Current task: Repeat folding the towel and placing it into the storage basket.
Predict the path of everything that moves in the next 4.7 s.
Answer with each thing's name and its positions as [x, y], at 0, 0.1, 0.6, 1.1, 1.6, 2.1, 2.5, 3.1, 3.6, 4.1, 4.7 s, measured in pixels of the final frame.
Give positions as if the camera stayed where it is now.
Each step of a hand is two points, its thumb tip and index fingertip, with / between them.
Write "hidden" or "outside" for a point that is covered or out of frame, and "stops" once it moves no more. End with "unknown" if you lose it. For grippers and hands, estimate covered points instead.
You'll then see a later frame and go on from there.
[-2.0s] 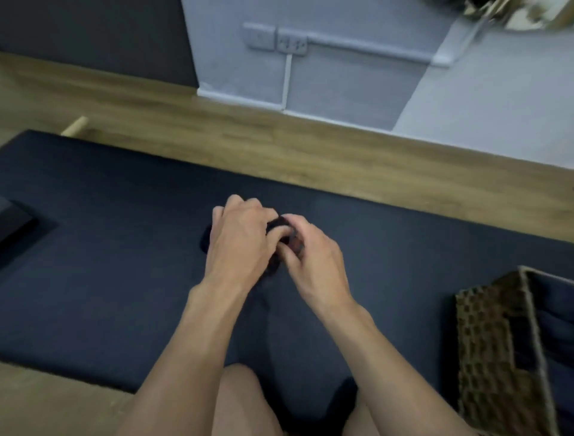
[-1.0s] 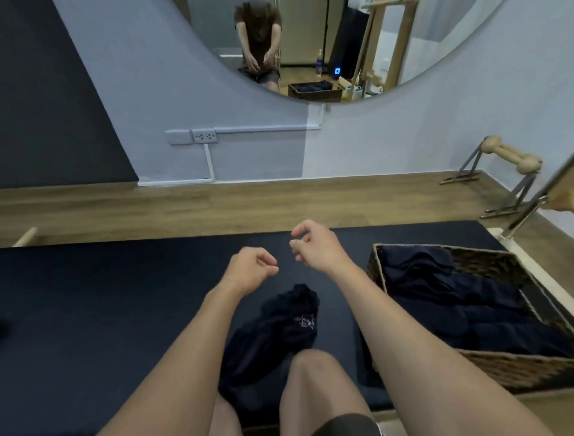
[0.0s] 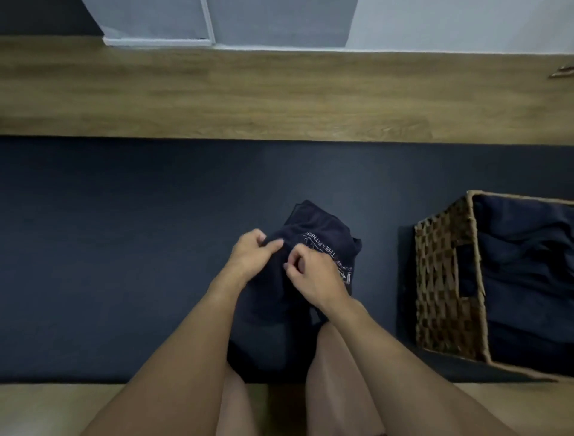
navy towel with white logo: [291, 270] [289, 284] [268, 323] hidden hidden hidden hidden hidden hidden [237, 86] hidden
left hand: [281, 241]/[267, 248] [290, 217]/[278, 222] [304, 84]/[305, 48] unknown
right hand: [287, 263]/[290, 264] [270, 265]/[281, 265] [320, 168]/[336, 196] unknown

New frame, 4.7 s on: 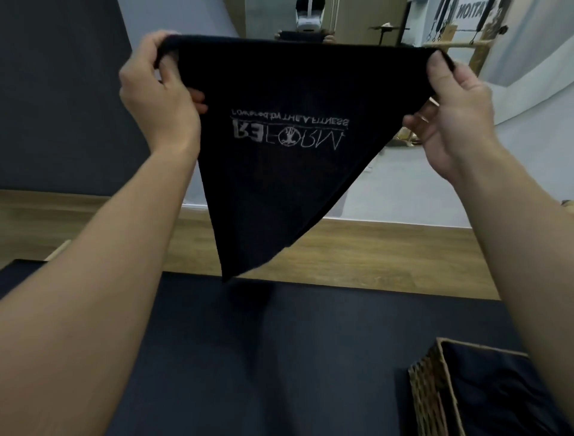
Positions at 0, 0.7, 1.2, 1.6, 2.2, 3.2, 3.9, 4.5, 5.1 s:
navy towel with white logo: [283, 144] [288, 435] [278, 364] [276, 351] [275, 357] [284, 249] [290, 355] [292, 345] [299, 349]
left hand: [160, 54]/[183, 43] [182, 377]/[178, 419] [226, 300]/[228, 302] [237, 285]/[235, 284] [220, 392]/[215, 400] [218, 213]/[223, 205] [232, 375]/[235, 357] [243, 321]/[242, 312] [267, 296]/[262, 287]
right hand: [432, 57]/[421, 61] [374, 417]/[370, 418] [335, 306]/[333, 310] [325, 291]/[327, 290] [328, 405]/[334, 409] [374, 230]/[367, 222] [348, 359]/[347, 353] [338, 317]/[343, 318] [334, 370]/[338, 364]

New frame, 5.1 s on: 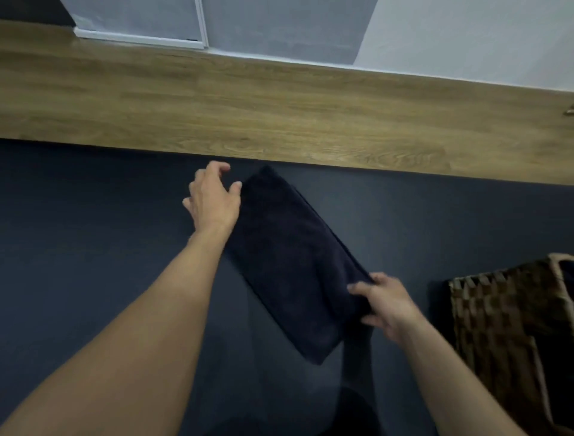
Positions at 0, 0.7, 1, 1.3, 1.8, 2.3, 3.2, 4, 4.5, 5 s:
navy towel with white logo: [294, 263] [286, 299] [286, 295] [284, 284] [283, 280] [279, 271] [277, 255] [273, 234] [274, 217] [280, 226]
left hand: [237, 181]/[227, 167] [243, 347]/[236, 329] [253, 381]/[259, 362] [243, 341]/[247, 344] [247, 324]/[243, 325] [244, 310]/[249, 298] [240, 272]/[244, 264] [244, 236]/[242, 226] [248, 218]/[240, 198] [251, 199]/[242, 210]
right hand: [347, 289]/[351, 280] [340, 366]/[332, 357] [339, 377]/[335, 357] [353, 329]/[351, 332] [322, 360]/[304, 335] [313, 302]/[308, 293] [314, 286]/[310, 272] [305, 247]/[306, 235] [297, 203]/[304, 194] [305, 196]/[313, 208]

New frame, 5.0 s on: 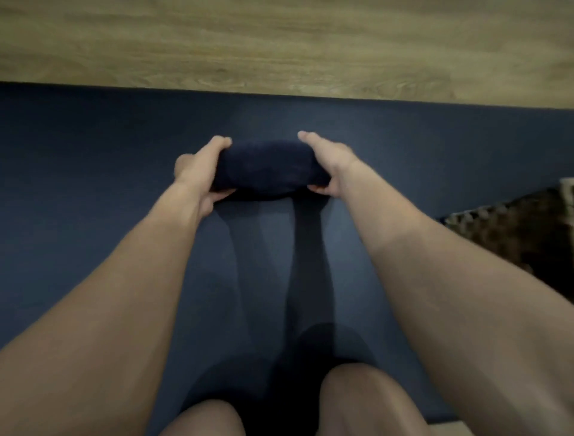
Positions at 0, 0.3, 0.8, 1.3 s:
navy towel with white logo: [267, 167] [355, 172] outside outside
left hand: [232, 137]/[223, 150] [318, 122]/[312, 126] outside outside
right hand: [294, 132]/[304, 146] [412, 128]/[418, 147] outside outside

